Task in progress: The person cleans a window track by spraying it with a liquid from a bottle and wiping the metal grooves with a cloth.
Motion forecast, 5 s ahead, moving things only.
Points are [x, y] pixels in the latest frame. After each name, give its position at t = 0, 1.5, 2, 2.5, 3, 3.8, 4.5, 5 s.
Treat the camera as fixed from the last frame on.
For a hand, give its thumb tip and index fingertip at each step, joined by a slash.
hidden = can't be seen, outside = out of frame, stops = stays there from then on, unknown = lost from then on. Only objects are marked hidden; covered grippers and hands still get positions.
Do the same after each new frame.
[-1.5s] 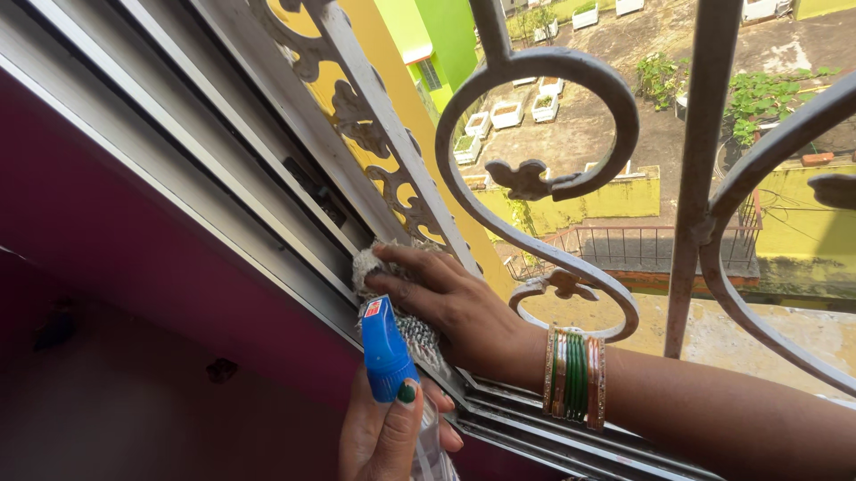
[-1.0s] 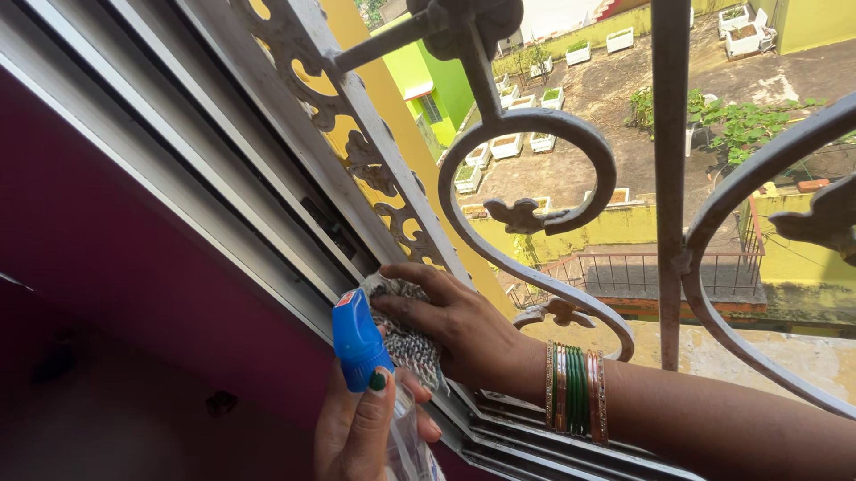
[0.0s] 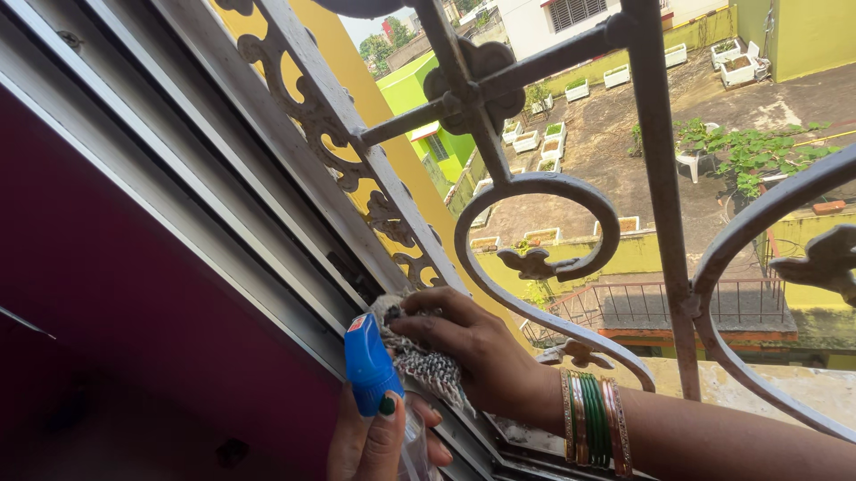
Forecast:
clear spray bottle with blue nozzle: [385, 401] [363, 380] [331, 376] [295, 341] [294, 321] [227, 273] [207, 261] [166, 248]
grey and white woven cloth: [420, 351] [385, 321] [355, 314] [334, 292] [314, 277] [239, 190] [246, 197] [208, 179]
left hand: [384, 391]/[377, 352] [356, 361]/[355, 335] [323, 356]/[331, 331] [286, 330]/[298, 312] [283, 299]/[281, 279] [209, 224]/[230, 230] [185, 183]/[216, 189] [126, 154]/[172, 181]
right hand: [431, 361]/[395, 330] [414, 330]/[359, 285] [379, 323]/[330, 278] [357, 299]/[310, 250] [330, 282]/[278, 246] [271, 206]/[200, 135] [266, 202]/[180, 124] [228, 192]/[139, 112]

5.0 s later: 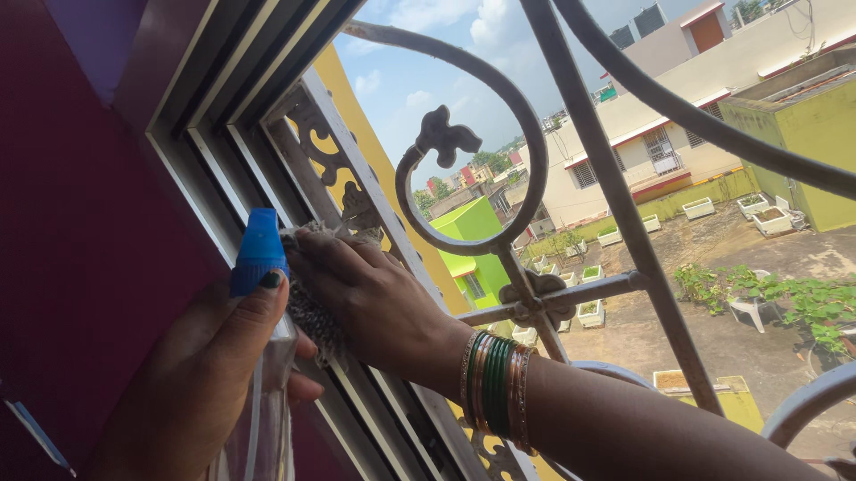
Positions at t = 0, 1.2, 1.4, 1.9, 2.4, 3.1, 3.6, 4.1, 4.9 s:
clear spray bottle with blue nozzle: [269, 346] [237, 336] [232, 331] [237, 326] [242, 330] [282, 387] [307, 429] [330, 456] outside
grey and white woven cloth: [309, 294] [271, 254] [259, 203] [269, 201] [269, 191] [304, 271] [335, 319] [360, 396] [384, 386]
left hand: [267, 275]/[279, 298] [240, 250]/[259, 274] [233, 239]/[258, 265] [247, 230]/[271, 256] [247, 237]/[269, 267] [287, 305]/[313, 319] [321, 351]/[340, 352] [340, 381]/[358, 393] [360, 422]/[373, 432]
right hand: [319, 305]/[279, 250] [278, 253]/[241, 201] [257, 235]/[219, 178] [276, 218]/[249, 159] [264, 188]/[250, 143] [310, 292]/[290, 233] [345, 322]/[333, 273] [376, 393]/[358, 338] [398, 400]/[378, 346]

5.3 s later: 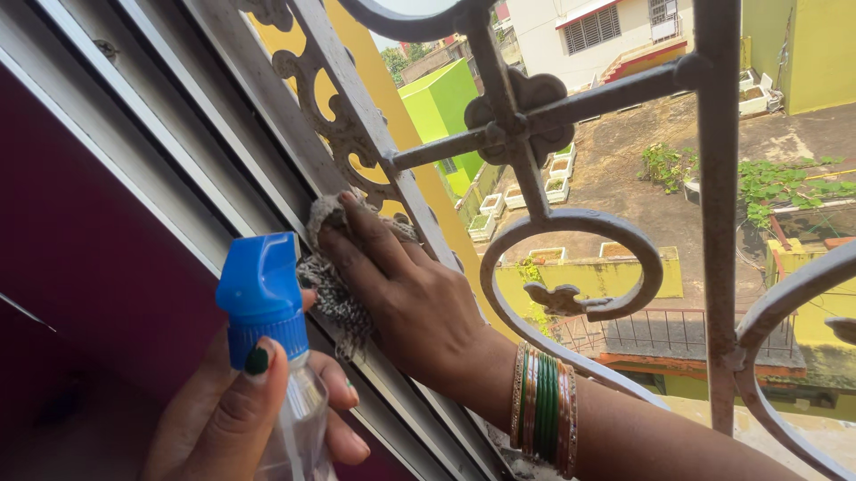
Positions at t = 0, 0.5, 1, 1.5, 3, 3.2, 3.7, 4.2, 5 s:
clear spray bottle with blue nozzle: [282, 371] [341, 395] [371, 419] [390, 455] [431, 476] outside outside outside [435, 478]
grey and white woven cloth: [336, 278] [362, 275] [395, 326] [407, 353] [438, 380] [450, 416] [455, 422] [448, 410] [464, 422]
left hand: [255, 352]/[293, 309] [337, 415]/[373, 344] [373, 437]/[406, 374] [417, 443]/[413, 393] [437, 469]/[429, 426] [434, 472]/[428, 435] [438, 480]/[430, 433] outside/[428, 440] [440, 474]/[433, 431]
right hand: [364, 291]/[328, 232] [389, 298]/[354, 228] [427, 350]/[393, 288] [428, 372]/[398, 320] [450, 398]/[421, 346] [470, 416]/[429, 369] [460, 424]/[426, 374] [471, 416]/[433, 370] [473, 435]/[447, 375]

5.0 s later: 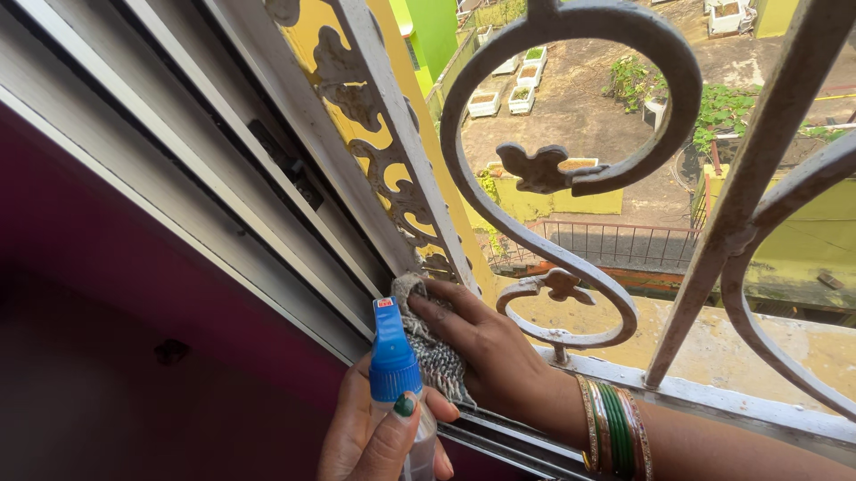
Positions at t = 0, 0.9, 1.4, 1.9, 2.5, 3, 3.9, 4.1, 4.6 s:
clear spray bottle with blue nozzle: [400, 395] [402, 400] [399, 405] [395, 404] [391, 406] [389, 407] [386, 405] [390, 410] [398, 418]
grey and white woven cloth: [429, 342] [425, 335] [420, 333] [408, 319] [398, 313] [379, 286] [392, 302] [399, 309] [410, 331]
left hand: [406, 393]/[398, 351] [405, 392]/[402, 345] [404, 400]/[399, 357] [398, 404]/[396, 358] [395, 403]/[396, 362] [390, 403]/[389, 356] [386, 408]/[389, 355] [386, 407]/[390, 361] [401, 417]/[404, 375]
right hand: [438, 354]/[413, 298] [451, 346]/[417, 297] [441, 339]/[403, 290] [422, 327]/[394, 273] [416, 320]/[386, 266] [405, 299]/[372, 242] [414, 315]/[385, 256] [416, 314]/[386, 259] [436, 339]/[399, 289]

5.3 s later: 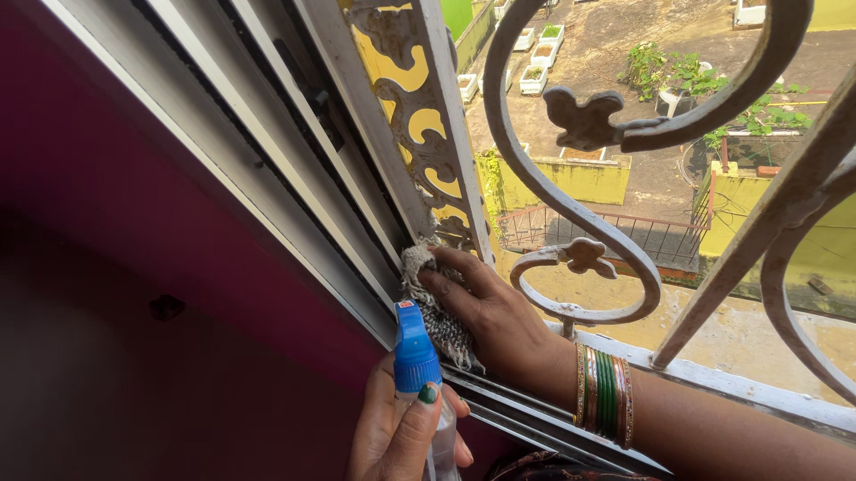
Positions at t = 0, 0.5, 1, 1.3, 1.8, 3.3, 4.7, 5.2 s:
clear spray bottle with blue nozzle: [421, 393] [430, 396] [449, 403] [435, 408] [439, 411] [429, 417] [428, 428] [415, 431]
grey and white woven cloth: [436, 309] [443, 320] [432, 315] [449, 334] [456, 344] [429, 323] [448, 370] [423, 341]
left hand: [427, 383]/[423, 348] [436, 380]/[434, 354] [461, 400]/[449, 366] [442, 398]/[440, 375] [440, 395]/[448, 374] [427, 404]/[432, 377] [425, 407]/[437, 388] [414, 421]/[421, 392]
right hand: [449, 314]/[422, 273] [470, 321]/[426, 282] [461, 337]/[432, 306] [475, 342]/[437, 308] [477, 349]/[445, 319] [447, 340]/[414, 308] [474, 376]/[445, 361] [435, 344]/[410, 318]

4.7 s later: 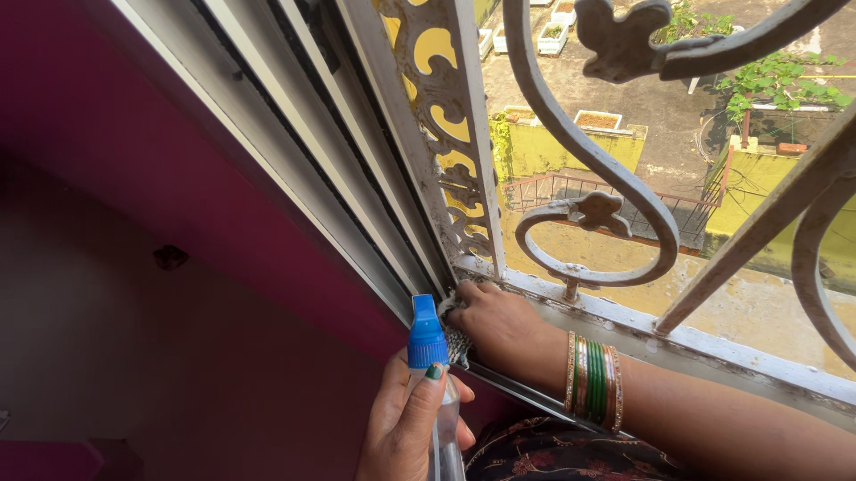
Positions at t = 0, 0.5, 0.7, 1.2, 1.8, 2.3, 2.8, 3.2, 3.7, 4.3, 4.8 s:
clear spray bottle with blue nozzle: [433, 386] [421, 388] [420, 388] [423, 391] [412, 401] [417, 401] [399, 403] [403, 399] [395, 399] [438, 404] [445, 402]
grey and white woven cloth: [453, 333] [431, 300] [446, 321] [443, 324] [434, 331] [427, 316] [428, 317] [447, 356] [451, 357] [470, 330] [465, 336]
left hand: [431, 365]/[443, 349] [420, 378]/[427, 352] [420, 376]/[424, 352] [420, 376]/[428, 352] [412, 385]/[415, 358] [415, 395]/[418, 360] [394, 395]/[399, 358] [386, 375]/[411, 362] [382, 377]/[402, 361] [438, 385]/[445, 372] [445, 383]/[453, 375]
right hand: [480, 339]/[451, 323] [442, 305]/[418, 277] [470, 320]/[432, 302] [457, 324]/[427, 311] [459, 336]/[420, 319] [451, 321]/[414, 301] [446, 320]/[413, 300] [463, 359]/[428, 356] [464, 366]/[440, 363] [490, 339]/[470, 329] [493, 344]/[463, 323]

